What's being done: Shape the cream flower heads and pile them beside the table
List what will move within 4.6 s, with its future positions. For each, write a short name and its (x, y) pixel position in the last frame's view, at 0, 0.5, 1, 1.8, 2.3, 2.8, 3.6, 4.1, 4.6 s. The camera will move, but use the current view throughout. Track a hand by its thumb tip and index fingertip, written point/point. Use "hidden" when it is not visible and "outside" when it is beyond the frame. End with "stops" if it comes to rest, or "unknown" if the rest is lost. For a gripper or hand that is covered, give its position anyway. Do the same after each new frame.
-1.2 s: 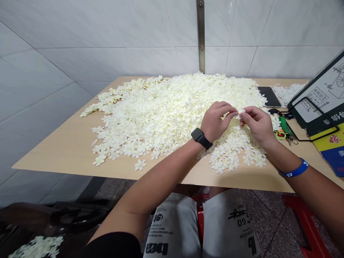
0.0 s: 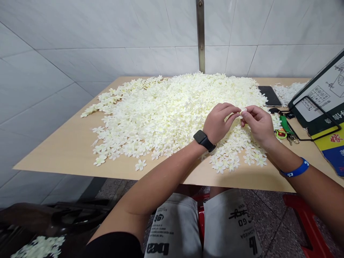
left hand: (240, 113)/(240, 113) (233, 108)/(231, 114) (235, 113)/(237, 110) (234, 106)/(230, 113) (235, 113)/(236, 111) (238, 112)/(237, 114) (237, 111)/(237, 115) (237, 111)/(237, 114) (235, 108)/(235, 112)

